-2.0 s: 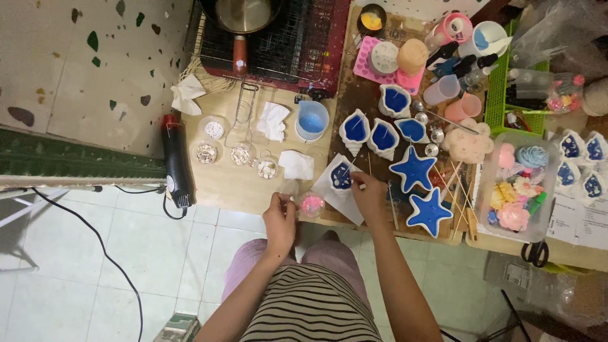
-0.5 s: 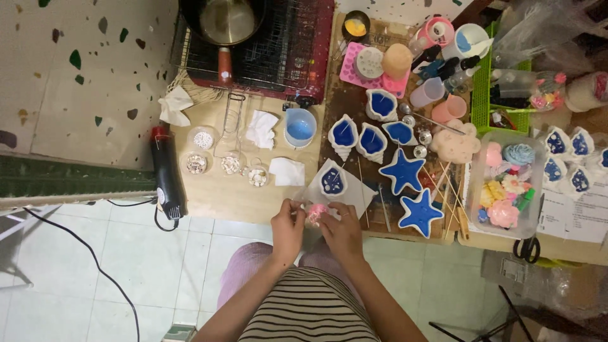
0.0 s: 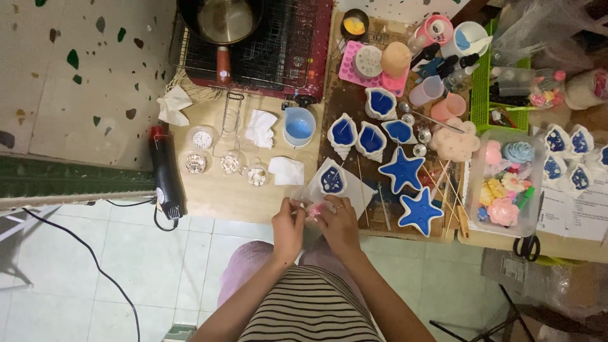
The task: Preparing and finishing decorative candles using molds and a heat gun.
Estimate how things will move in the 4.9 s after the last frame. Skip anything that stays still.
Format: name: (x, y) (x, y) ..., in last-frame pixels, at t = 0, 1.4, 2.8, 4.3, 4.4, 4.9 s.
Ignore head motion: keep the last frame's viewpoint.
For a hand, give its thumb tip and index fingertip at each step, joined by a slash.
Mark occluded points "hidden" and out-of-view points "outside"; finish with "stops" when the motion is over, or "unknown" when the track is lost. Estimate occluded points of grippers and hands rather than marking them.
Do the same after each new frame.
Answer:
clear container of pink beads: (316, 210) (297, 214) (297, 212) (223, 194) stops
left hand: (300, 207)/(300, 207) (276, 211)/(275, 211) (275, 210)/(275, 210) (209, 199)/(193, 197) (215, 200)/(194, 194) (248, 200)/(244, 194)
right hand: (317, 218)/(320, 209) (334, 184)/(335, 179) (339, 174)/(340, 170) (394, 228)/(397, 225) (382, 223)/(387, 221) (364, 198)/(367, 199)

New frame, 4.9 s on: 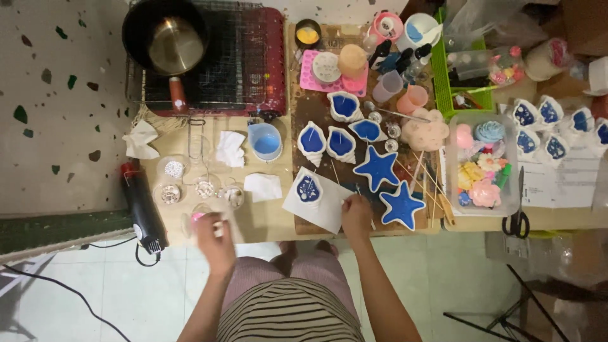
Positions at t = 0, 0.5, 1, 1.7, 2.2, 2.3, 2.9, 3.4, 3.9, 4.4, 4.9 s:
thin wooden stick: (337, 181) (328, 182) (326, 186) (313, 193) (313, 191) (314, 190) (318, 190) (315, 192) (311, 191) stops
left hand: (225, 222)/(220, 217) (302, 176)/(305, 166) (307, 189)/(315, 184) (295, 188)/(300, 185) (297, 197)/(298, 194) (302, 202)/(302, 198) (300, 193)/(299, 190) (297, 194)/(294, 198) (293, 197)/(288, 202) (294, 198)/(291, 203) (299, 206)/(296, 205)
right hand: (346, 203)/(349, 203) (339, 200)/(340, 194) (335, 201)/(336, 196) (330, 209)/(334, 204) (333, 207)/(333, 202) (333, 205)/(334, 200) (337, 199)/(336, 193) stops

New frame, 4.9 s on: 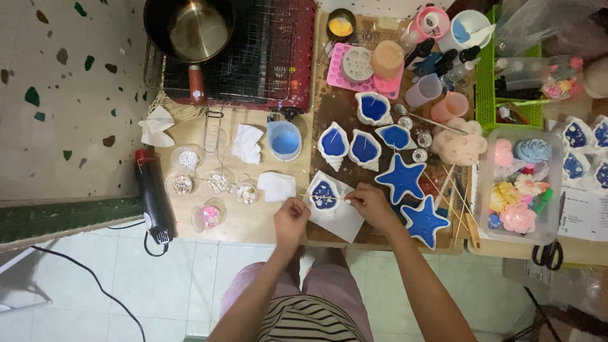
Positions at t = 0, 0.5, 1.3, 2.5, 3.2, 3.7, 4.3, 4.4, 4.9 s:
left hand: (309, 210)/(306, 208) (314, 206)/(312, 197) (307, 199)/(308, 194) (306, 211)/(312, 214) (316, 225)/(320, 226) (316, 218)/(308, 195) (313, 201)/(310, 191) stops
right hand: (351, 202)/(346, 197) (350, 202)/(347, 198) (352, 199)/(346, 194) (352, 206)/(346, 201) (346, 208)/(340, 194) (338, 210)/(335, 189) (335, 213)/(343, 202) (336, 213)/(343, 203) (336, 215)/(338, 209)

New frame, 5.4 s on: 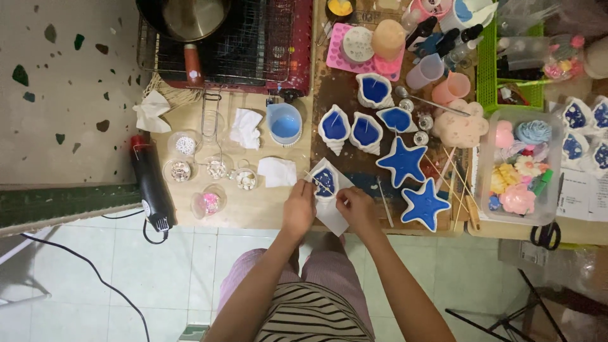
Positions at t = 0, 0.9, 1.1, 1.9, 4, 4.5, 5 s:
blue shell candle with bead decorations: (324, 182) (324, 182) (324, 182) (323, 184) outside outside outside
thin wooden stick: (323, 185) (322, 187) (322, 186) outside outside outside hidden
plain blue shell candle: hidden hidden hidden hidden (590, 138) (599, 146) outside
left hand: (312, 195)/(315, 188) (307, 195)/(308, 191) (307, 193)/(305, 188) (294, 191)/(296, 188) unknown
right hand: (338, 202)/(339, 197) (338, 202)/(339, 195) (338, 202)/(339, 196) (334, 205)/(342, 195) (546, 178)/(585, 154) (579, 158)/outside (600, 211)/outside

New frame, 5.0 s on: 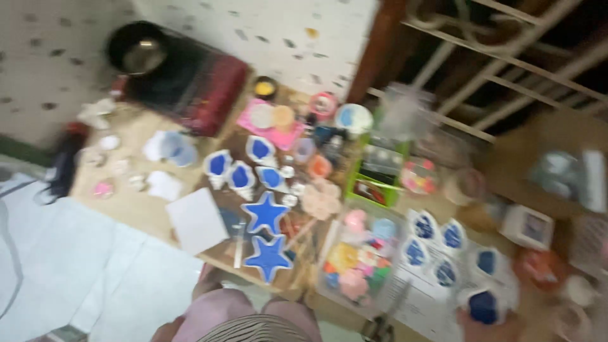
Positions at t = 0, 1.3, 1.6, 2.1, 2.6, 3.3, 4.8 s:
plain blue shell candle: (483, 306) (207, 233) (214, 230) (169, 230) (111, 224) (90, 222) (123, 236)
right hand: (455, 301)/(484, 298) (198, 244)/(223, 222) (203, 242)/(231, 222) (148, 250)/(182, 212) (103, 279)/(135, 245) (107, 293)/(107, 278) outside/(307, 341)

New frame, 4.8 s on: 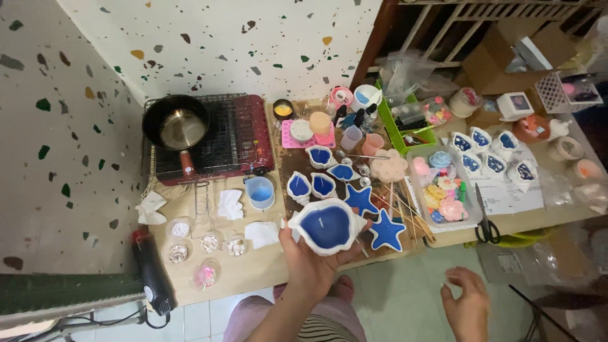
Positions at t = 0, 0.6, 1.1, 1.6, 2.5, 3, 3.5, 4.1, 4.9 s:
plain blue shell candle: (327, 227) (342, 237) (332, 233) (341, 241) (336, 249) (337, 229) (320, 262) (307, 234) (305, 233)
black and red heat gun: (152, 269) (152, 269) (152, 269) (152, 269) (152, 269) (152, 269) (152, 269) (152, 269) (130, 273)
left hand: (286, 218)/(338, 204) (298, 226)/(350, 222) (288, 224)/(342, 215) (300, 227)/(349, 215) (288, 253)/(334, 208) (293, 211)/(348, 205) (300, 240)/(326, 253) (193, 286)/(196, 286) (158, 298)/(130, 298)
right hand: (444, 284)/(448, 279) (350, 271)/(354, 261) (390, 280)/(386, 277) (413, 332)/(416, 329) (328, 289)/(338, 274) unknown

